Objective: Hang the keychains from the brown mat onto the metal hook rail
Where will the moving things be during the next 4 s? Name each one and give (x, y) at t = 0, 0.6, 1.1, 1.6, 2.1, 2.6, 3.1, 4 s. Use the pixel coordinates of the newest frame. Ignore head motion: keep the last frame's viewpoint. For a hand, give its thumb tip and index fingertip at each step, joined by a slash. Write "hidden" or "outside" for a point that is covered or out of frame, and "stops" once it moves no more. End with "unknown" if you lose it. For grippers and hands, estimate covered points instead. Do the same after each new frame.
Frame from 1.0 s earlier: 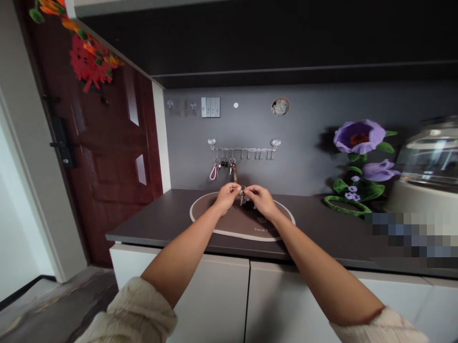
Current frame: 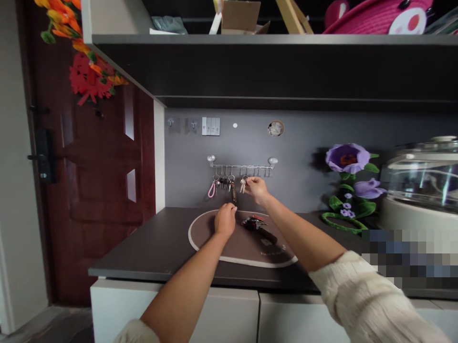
right hand: (247, 179)/(247, 180) (242, 176)/(241, 175) (243, 180)/(243, 179) (244, 181)/(243, 181) (243, 185)/(244, 184) (250, 197)/(250, 198) (258, 221)/(255, 220) (253, 214)/(252, 217)

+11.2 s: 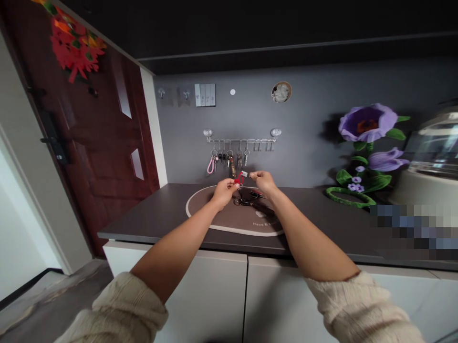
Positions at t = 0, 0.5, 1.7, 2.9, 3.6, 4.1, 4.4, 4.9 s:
keychain with red strap and tag: (240, 178) (234, 182) (254, 165) hidden (254, 162) stops
black key fob with brown strap: (257, 204) (257, 204) (257, 204) (257, 204) (257, 204) (257, 204) (241, 206) (243, 199)
right hand: (249, 173)/(249, 177) (240, 182)/(241, 185) (258, 153)/(257, 156) unknown

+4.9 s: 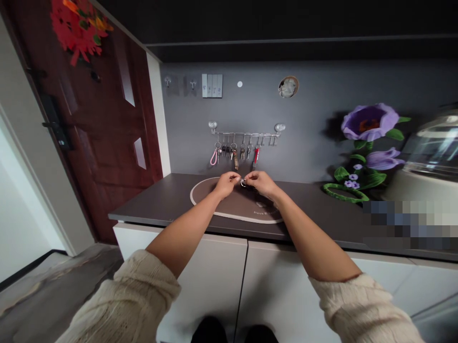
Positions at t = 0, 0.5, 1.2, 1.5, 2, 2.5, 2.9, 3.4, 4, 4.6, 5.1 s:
black key fob with brown strap: (248, 188) (250, 186) (249, 182) (251, 181) (262, 165) (267, 157) (264, 156) stops
right hand: (246, 181)/(245, 182) (248, 173)/(245, 172) (246, 172)/(247, 174) (248, 171)/(249, 174) (263, 158)/(263, 162) (270, 147)/(269, 148) (268, 147)/(267, 146) (267, 151)/(267, 150) (269, 152)/(268, 152) (260, 180)/(261, 181) (254, 190)/(259, 190)

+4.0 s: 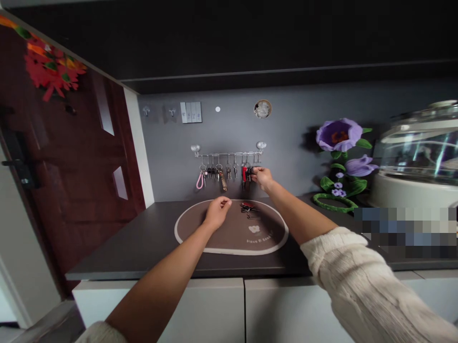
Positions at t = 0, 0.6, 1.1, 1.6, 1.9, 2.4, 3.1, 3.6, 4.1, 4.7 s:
black-headed keys on ring: (245, 209) (245, 209) (244, 209) (243, 208) (243, 205) (243, 204) (244, 200) (254, 188) (258, 171) (256, 172)
left hand: (231, 202)/(232, 203) (234, 200)/(236, 200) (236, 205)/(237, 204) (236, 204)/(238, 202) (239, 203)/(241, 202) (242, 199)/(242, 200) (243, 195)/(241, 195) (240, 198)/(240, 198) stops
right hand: (254, 169)/(253, 169) (248, 199)/(249, 200) (245, 211)/(249, 210) (246, 207)/(246, 206) (245, 201)/(244, 202) (245, 195)/(244, 194) (246, 194)/(246, 195) (257, 181)/(257, 183) (259, 165)/(260, 164) (257, 165)/(258, 165)

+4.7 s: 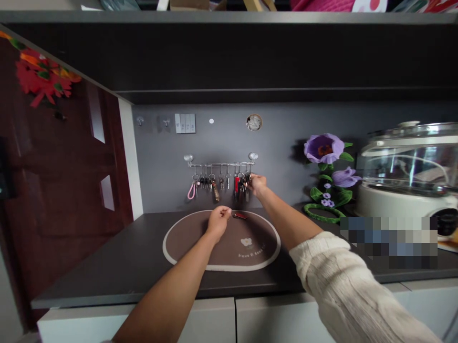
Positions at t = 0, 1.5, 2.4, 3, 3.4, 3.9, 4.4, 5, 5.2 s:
small red key on ring: (239, 215) (239, 215) (234, 215) (232, 214) (231, 215) (232, 211) (253, 185) (254, 179) (253, 180)
left hand: (232, 210)/(232, 212) (226, 211)/(228, 212) (222, 213)/(225, 213) (227, 212)/(229, 211) (229, 209)/(231, 210) (229, 206)/(230, 206) (228, 210)/(229, 212) stops
right hand: (249, 175)/(250, 175) (237, 214)/(238, 213) (234, 216)/(235, 215) (237, 209)/(233, 209) (233, 206)/(230, 205) (234, 204)/(234, 206) (256, 180)/(254, 182) (254, 173)/(252, 173) (254, 175)/(253, 176)

